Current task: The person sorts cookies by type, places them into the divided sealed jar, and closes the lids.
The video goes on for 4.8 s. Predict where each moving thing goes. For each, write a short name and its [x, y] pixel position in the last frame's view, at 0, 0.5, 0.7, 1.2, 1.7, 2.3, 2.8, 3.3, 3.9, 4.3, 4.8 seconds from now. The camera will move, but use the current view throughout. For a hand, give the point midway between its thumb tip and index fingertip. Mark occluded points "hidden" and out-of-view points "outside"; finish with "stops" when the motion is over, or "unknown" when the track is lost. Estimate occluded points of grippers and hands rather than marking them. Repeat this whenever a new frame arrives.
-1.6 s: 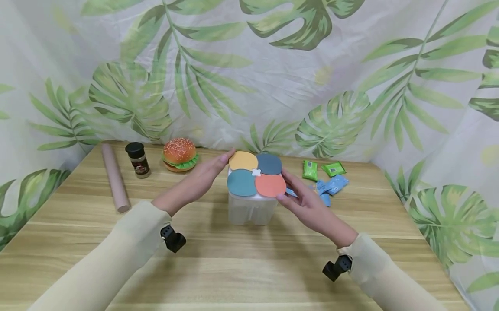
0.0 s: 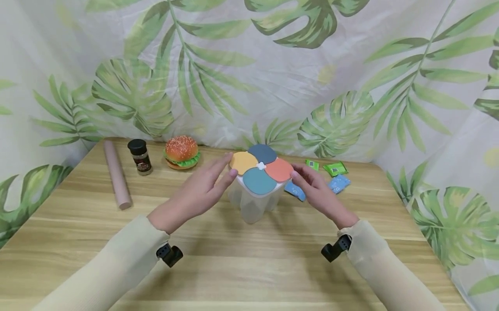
left hand: [227, 163] [240, 177] [243, 183] [246, 185] [246, 184] [246, 182] [247, 180] [247, 172] stops
right hand: [279, 169] [263, 181] [255, 189] [256, 189] [257, 189] [258, 187] [258, 182] [262, 167] [262, 155] [262, 156] [281, 148]

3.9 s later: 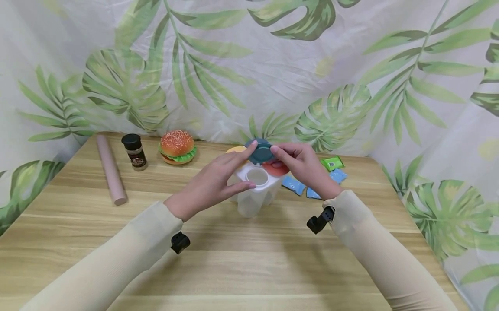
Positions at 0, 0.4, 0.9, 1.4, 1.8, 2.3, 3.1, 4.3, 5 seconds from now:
blue cookie packet: [293, 185] [293, 185] [293, 185] [290, 184] [290, 186] [290, 187] [299, 181] [276, 157] [258, 168]
right hand: [259, 151] [259, 151] [278, 142] [283, 177] [279, 182] [278, 182] [284, 174] [268, 154] [250, 167]

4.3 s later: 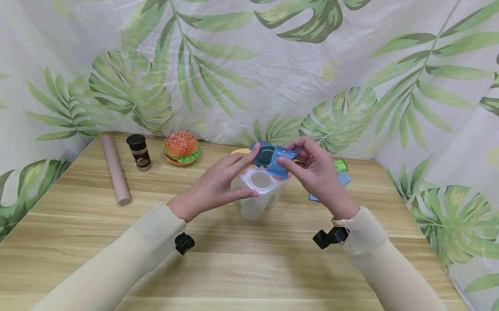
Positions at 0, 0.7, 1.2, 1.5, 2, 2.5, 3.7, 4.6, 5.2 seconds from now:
blue cookie packet: [281, 162] [263, 172] [263, 173] [259, 177] [256, 179] [250, 203] stops
right hand: [273, 156] [255, 170] [253, 171] [251, 175] [249, 183] [249, 186] [299, 174] [309, 195] [306, 201]

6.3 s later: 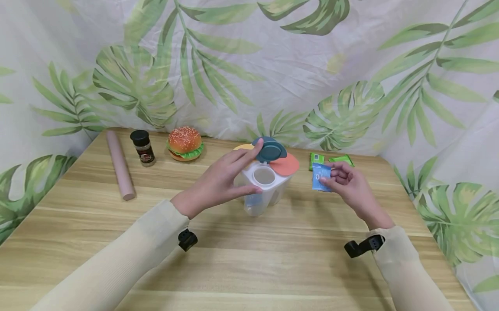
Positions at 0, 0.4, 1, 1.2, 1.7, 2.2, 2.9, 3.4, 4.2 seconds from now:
blue cookie packet: [321, 177] [308, 170] [277, 162] [269, 165] [267, 168] [262, 173] [257, 199] hidden hidden
right hand: [312, 174] [303, 165] [277, 161] [269, 164] [263, 168] [256, 174] [256, 184] [272, 176] [319, 173]

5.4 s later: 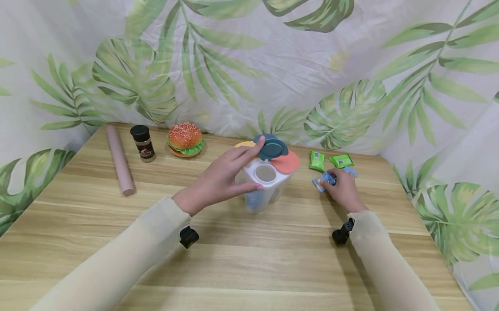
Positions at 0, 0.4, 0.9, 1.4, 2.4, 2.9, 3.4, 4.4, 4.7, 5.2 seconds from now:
blue cookie packet: [324, 181] [325, 182] [321, 179] [319, 161] [269, 169] [266, 176] [266, 178] hidden hidden hidden
blue cookie packet: [350, 172] [350, 172] [350, 172] [350, 172] [350, 172] [350, 172] [350, 172] [350, 172] [350, 172] [341, 181]
right hand: [313, 176] [314, 175] [312, 171] [311, 155] [261, 167] [253, 175] [257, 177] [280, 177] [312, 164] [333, 172]

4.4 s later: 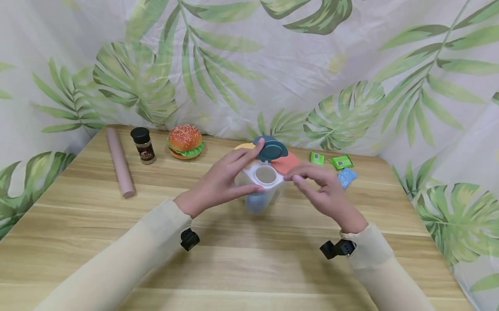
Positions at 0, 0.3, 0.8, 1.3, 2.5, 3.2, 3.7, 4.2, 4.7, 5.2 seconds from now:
blue cookie packet: [345, 178] [345, 178] [341, 181] [341, 180] [341, 182] [316, 163] [283, 165] [272, 171] [266, 178] [267, 181]
right hand: [279, 178] [312, 166] [333, 173] [332, 175] [332, 176] [309, 157] [277, 158] [262, 166] [257, 174] [260, 177]

